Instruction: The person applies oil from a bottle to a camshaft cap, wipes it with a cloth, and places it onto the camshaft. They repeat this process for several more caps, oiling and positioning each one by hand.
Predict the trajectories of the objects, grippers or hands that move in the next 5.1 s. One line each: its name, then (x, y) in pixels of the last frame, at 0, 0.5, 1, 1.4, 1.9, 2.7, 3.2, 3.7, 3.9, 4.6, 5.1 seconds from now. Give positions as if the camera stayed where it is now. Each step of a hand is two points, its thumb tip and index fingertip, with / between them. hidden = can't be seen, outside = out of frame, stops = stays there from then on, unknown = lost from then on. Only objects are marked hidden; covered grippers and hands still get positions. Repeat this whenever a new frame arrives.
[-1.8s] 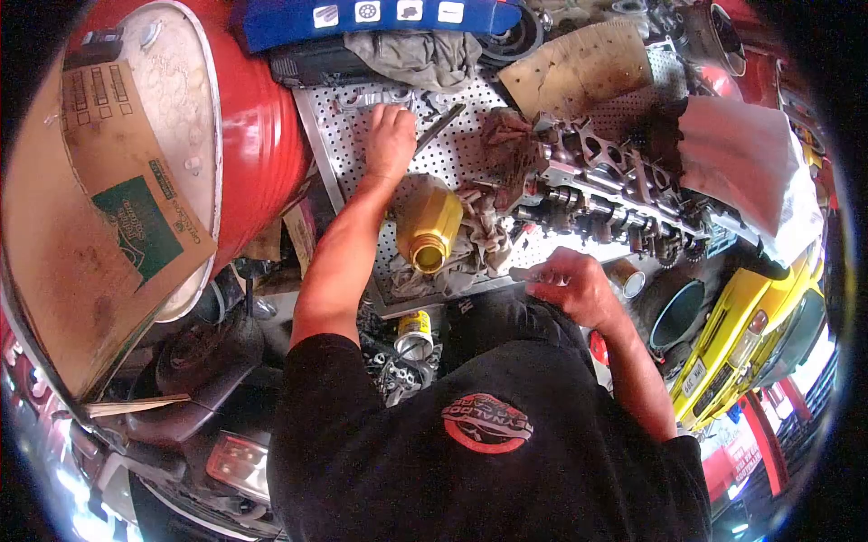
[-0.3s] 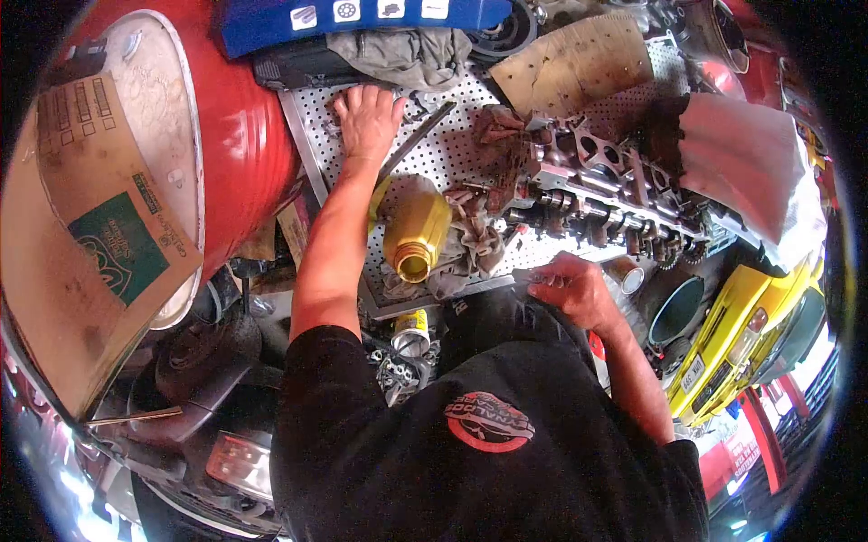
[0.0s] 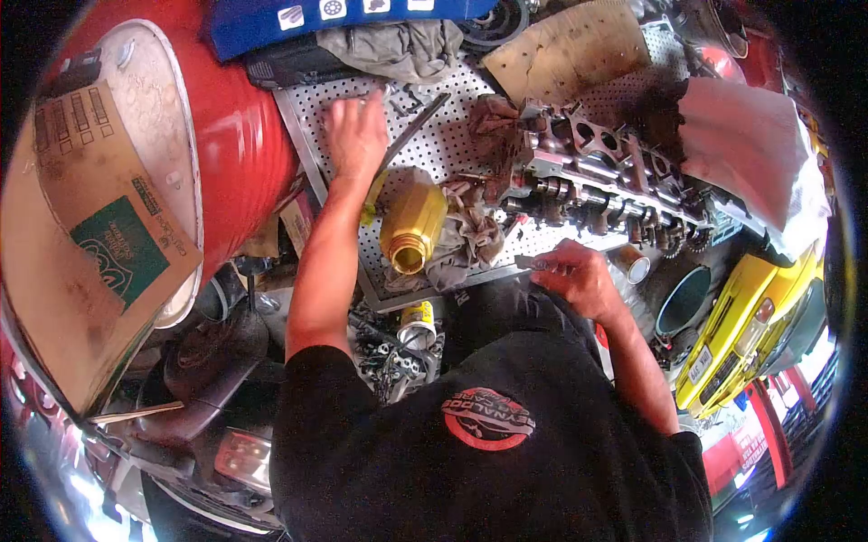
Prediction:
small metal camshaft cap: (536, 263) (546, 252) (537, 294) (579, 360) (630, 381) (604, 363) (574, 387) (572, 378) (575, 357) (575, 378) (585, 371)
steel cap bolts: (344, 108) (339, 129) (440, 333) (575, 370) (622, 370) (594, 372) (567, 365) (551, 364) (533, 369) (525, 378) (556, 359)
left hand: (383, 110)/(376, 93) (385, 135)/(387, 128) (444, 357)/(433, 357) (577, 388)/(580, 386) (628, 388)/(638, 380) (599, 381)/(602, 377) (562, 377)/(570, 361) (550, 375)/(557, 362) (531, 381)/(539, 369) (550, 393)/(553, 367) (551, 382)/(564, 362)
right hand: (538, 281)/(540, 263) (539, 269)/(541, 247) (536, 313)/(529, 292) (585, 377)/(578, 358) (631, 391)/(623, 379) (601, 381)/(597, 363) (584, 402)/(581, 382) (578, 390)/(573, 373) (593, 360)/(580, 358) (584, 390)/(580, 377) (592, 386)/(588, 366)

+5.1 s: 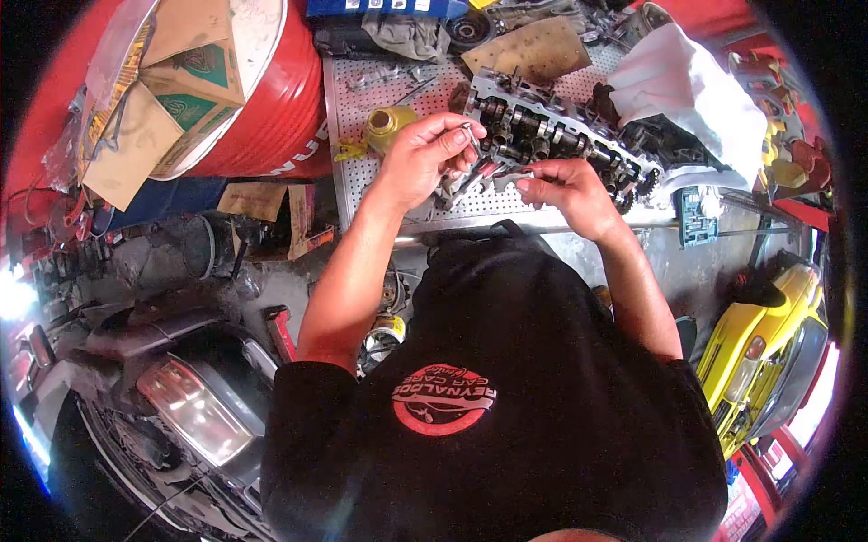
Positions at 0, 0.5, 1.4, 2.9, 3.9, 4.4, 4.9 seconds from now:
gold plastic oil bottle: (388, 127) (388, 127) (388, 127) (388, 127) (388, 127) (383, 144) (357, 74)
small metal camshaft cap: (511, 178) (505, 175) (509, 175) (588, 219) (551, 145) (520, 142) (503, 120)
steel cap bolts: (472, 135) (481, 153) (496, 171) hidden hidden hidden hidden
left hand: (463, 132)/(477, 132) (476, 149)/(487, 147) (490, 184)/(489, 164) (572, 240)/(584, 208) (464, 146)/(451, 108) (373, 174)/(356, 160) (362, 121)/(348, 115)
right hand: (520, 187)/(517, 185) (513, 186)/(511, 172) (517, 188)/(515, 175) (592, 233)/(585, 219) (559, 130)/(540, 139) (528, 128)/(511, 134) (510, 118)/(494, 132)

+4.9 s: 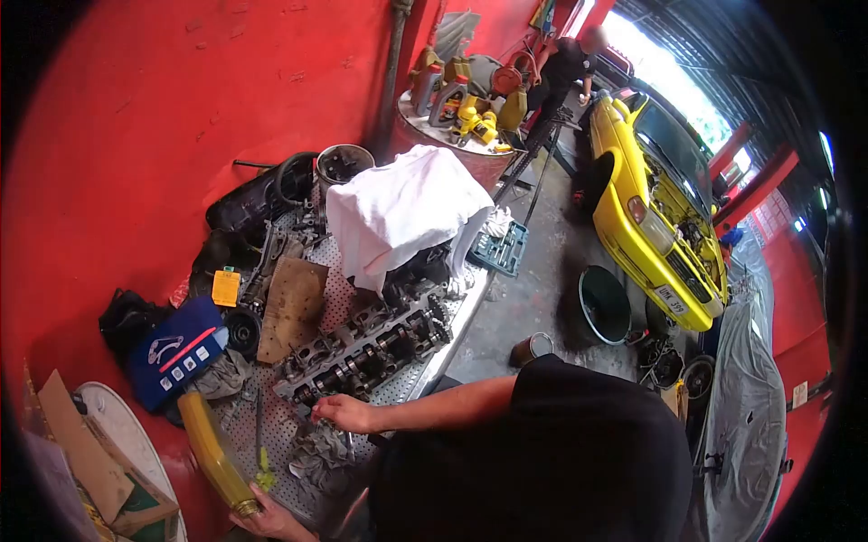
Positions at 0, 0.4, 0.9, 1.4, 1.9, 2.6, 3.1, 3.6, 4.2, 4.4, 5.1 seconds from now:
gold plastic oil bottle: (217, 454) (199, 436) (198, 424) (195, 423) (194, 421) (243, 425) (269, 456) stops
small metal camshaft cap: (311, 412) (328, 405) (327, 403) (328, 406) (330, 404) (331, 399) (334, 401) (305, 412) (309, 413) (324, 415) (414, 437)
left hand: (249, 487)/(240, 490) (233, 470)/(221, 474) (234, 462)/(220, 467) (234, 463)/(217, 469) (235, 462)/(219, 465) (268, 460)/(255, 465) (275, 474)/(259, 475) (282, 464)/(254, 441) (336, 448)/(309, 422) (350, 456)/(314, 432) (440, 458)/(409, 444)
right hand: (312, 408)/(315, 422) (327, 398)/(325, 411) (327, 395)/(325, 409) (328, 399)/(324, 412) (330, 397)/(325, 411) (331, 394)/(327, 405) (334, 393)/(329, 405) (299, 396)/(295, 413) (302, 394)/(298, 411) (317, 392)/(311, 418) (401, 421)/(399, 444)

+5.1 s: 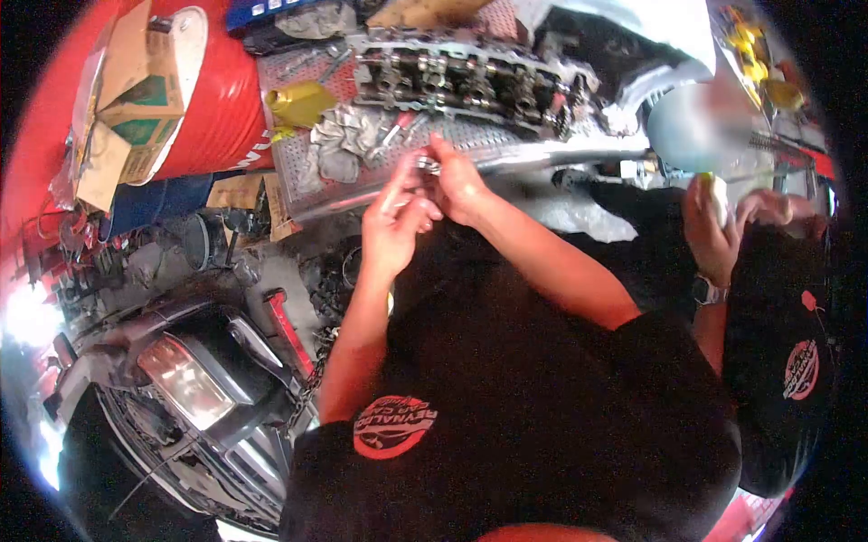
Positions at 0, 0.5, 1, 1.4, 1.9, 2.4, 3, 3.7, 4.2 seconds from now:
small metal camshaft cap: (429, 165) (464, 194) (444, 209) (464, 205) (498, 179) (499, 168) (493, 162) (449, 131) (458, 143)
left hand: (423, 201)/(409, 155) (439, 224)/(427, 206) (443, 233)/(429, 223) (463, 213)/(448, 204) (502, 192)/(485, 178) (495, 181)/(486, 170) (488, 176)/(483, 159) (442, 139)/(433, 123) (449, 141)/(443, 135)
right hand: (432, 137)/(409, 159) (457, 197)/(458, 189) (440, 211)/(439, 203) (467, 207)/(462, 196) (505, 167)/(506, 181) (500, 155)/(504, 177) (499, 148)/(501, 171) (460, 121)/(457, 138) (465, 130)/(467, 147)

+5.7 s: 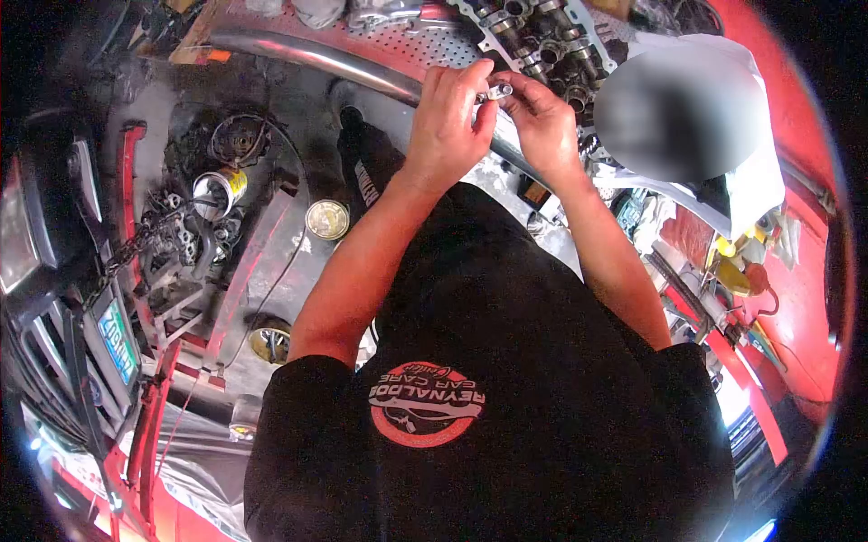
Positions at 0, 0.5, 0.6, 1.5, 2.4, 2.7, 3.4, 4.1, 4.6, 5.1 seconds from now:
small metal camshaft cap: (494, 93) (496, 25) (493, 16) (539, 35) outside outside outside (534, 14) stops
left hand: (490, 103)/(490, 64) (487, 31)/outside (480, 25)/outside (525, 45)/(538, 24) (533, 5)/outside (528, 4)/outside (529, 6)/outside (517, 13)/outside (517, 24)/outside (525, 30)/(516, 13)
right hand: (499, 99)/(499, 77) (501, 40)/(501, 22) (499, 30)/(499, 12) (544, 55)/(549, 28) (561, 0)/outside outside (554, 1)/outside (539, 32)/(551, 18) (538, 34)/(549, 16) (550, 22)/(546, 2)

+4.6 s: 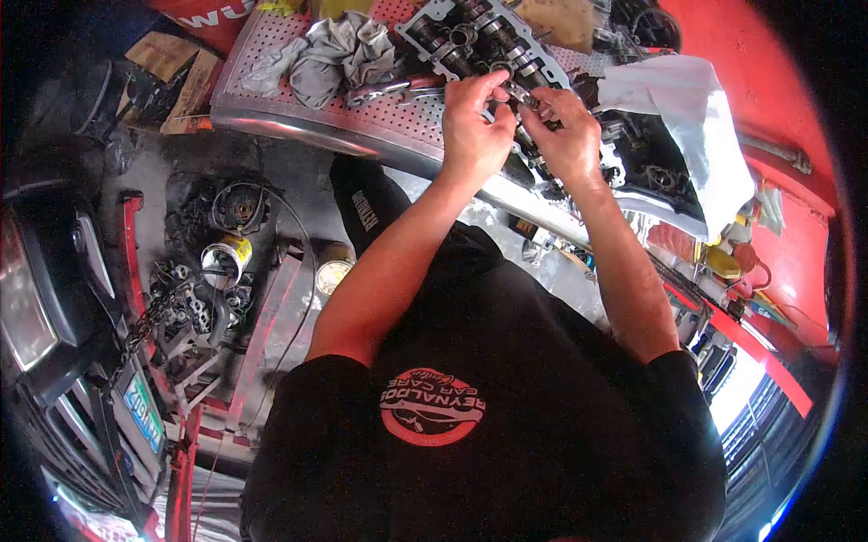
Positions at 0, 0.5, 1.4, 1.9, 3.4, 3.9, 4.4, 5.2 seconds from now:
small metal camshaft cap: (519, 95) (520, 90) (524, 57) (529, 57) (520, 60) (528, 61) (532, 69) (542, 67)
left hand: (507, 106)/(505, 76) (512, 105)/(504, 91) (520, 76)/(509, 62) (519, 72)/(510, 64) (516, 74)/(507, 63) (518, 76)/(507, 74) (514, 76)/(511, 60) (532, 65)/(518, 55)
right hand: (525, 112)/(534, 93) (534, 96)/(529, 77) (529, 69)/(535, 50) (531, 65)/(536, 44) (527, 66)/(530, 48) (529, 67)/(533, 46) (527, 72)/(550, 39) (540, 68)/(561, 54)

